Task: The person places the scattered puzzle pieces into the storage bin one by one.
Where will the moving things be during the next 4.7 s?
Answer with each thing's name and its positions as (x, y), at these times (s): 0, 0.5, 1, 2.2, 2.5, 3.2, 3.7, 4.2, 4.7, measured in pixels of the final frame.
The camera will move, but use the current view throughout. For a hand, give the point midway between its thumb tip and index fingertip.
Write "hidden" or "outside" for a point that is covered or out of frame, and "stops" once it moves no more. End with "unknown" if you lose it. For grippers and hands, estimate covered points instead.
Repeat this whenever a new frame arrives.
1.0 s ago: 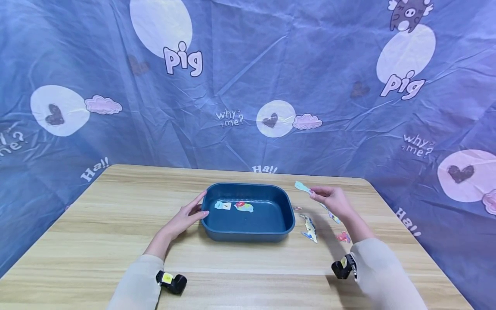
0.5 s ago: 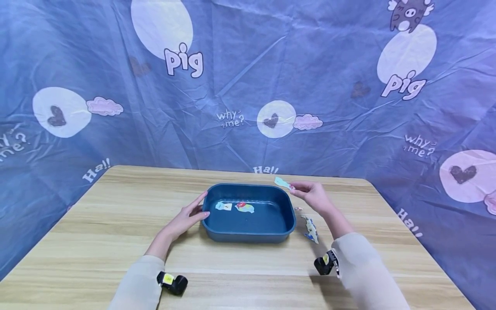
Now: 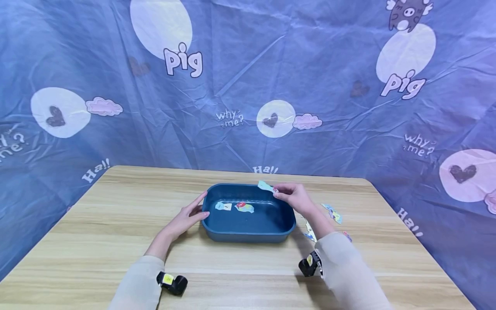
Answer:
light blue dress-shaped puzzle piece: (267, 187) (249, 190) (233, 196) (224, 209) (224, 213) stops
right hand: (278, 193) (260, 196) (244, 201) (234, 213) (233, 215) (232, 217) (232, 215) (235, 206) (244, 196)

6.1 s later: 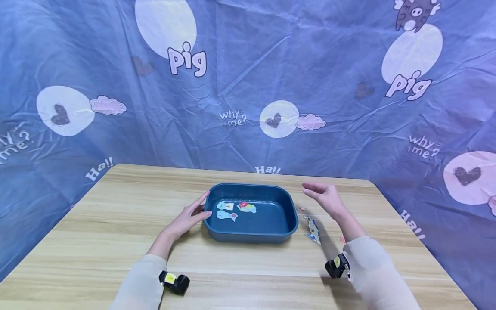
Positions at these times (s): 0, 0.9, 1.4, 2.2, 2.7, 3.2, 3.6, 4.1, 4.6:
right hand: (309, 189) (309, 205) (313, 208) (308, 210) stops

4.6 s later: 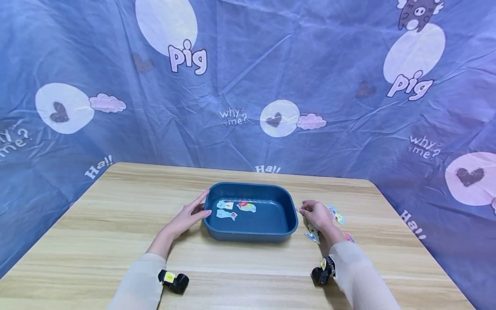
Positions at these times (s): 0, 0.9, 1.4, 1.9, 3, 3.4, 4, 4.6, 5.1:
tiny pink oval puzzle piece: (299, 209) (300, 201) (300, 190) (293, 183) (262, 188) (253, 192) (248, 201) (244, 206) (242, 210)
right hand: (307, 212) (308, 203) (308, 192) (299, 184) (267, 190) (259, 195) (254, 203) (250, 209) (246, 212)

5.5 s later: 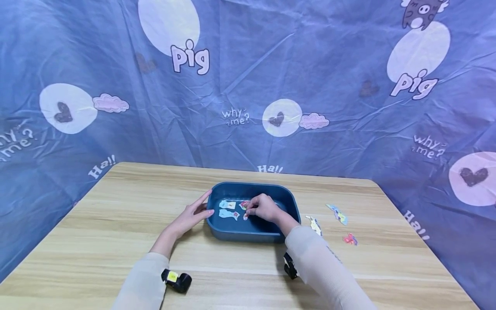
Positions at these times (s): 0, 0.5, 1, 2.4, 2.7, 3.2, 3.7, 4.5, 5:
right hand: (250, 214) (250, 213) (251, 206) (306, 183) (320, 183) (339, 191) (350, 205) (349, 226) (348, 225)

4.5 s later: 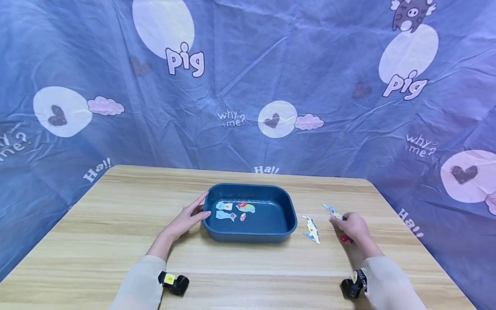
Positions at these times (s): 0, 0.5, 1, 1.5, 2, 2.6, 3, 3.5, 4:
long blue and yellow puzzle piece: (334, 213) (334, 212) (333, 212) (333, 212) (331, 209) (324, 199) (317, 192) (302, 187) (283, 188)
right hand: (345, 225) (343, 224) (345, 224) (345, 225) (344, 215) (336, 204) (330, 197) (314, 192) (293, 193)

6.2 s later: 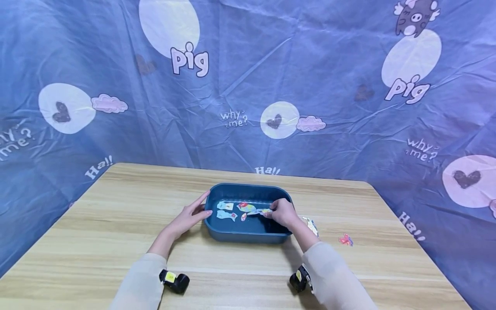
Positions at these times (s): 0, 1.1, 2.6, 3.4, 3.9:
right hand: (272, 215) (273, 221) (292, 193) (321, 198) (343, 213)

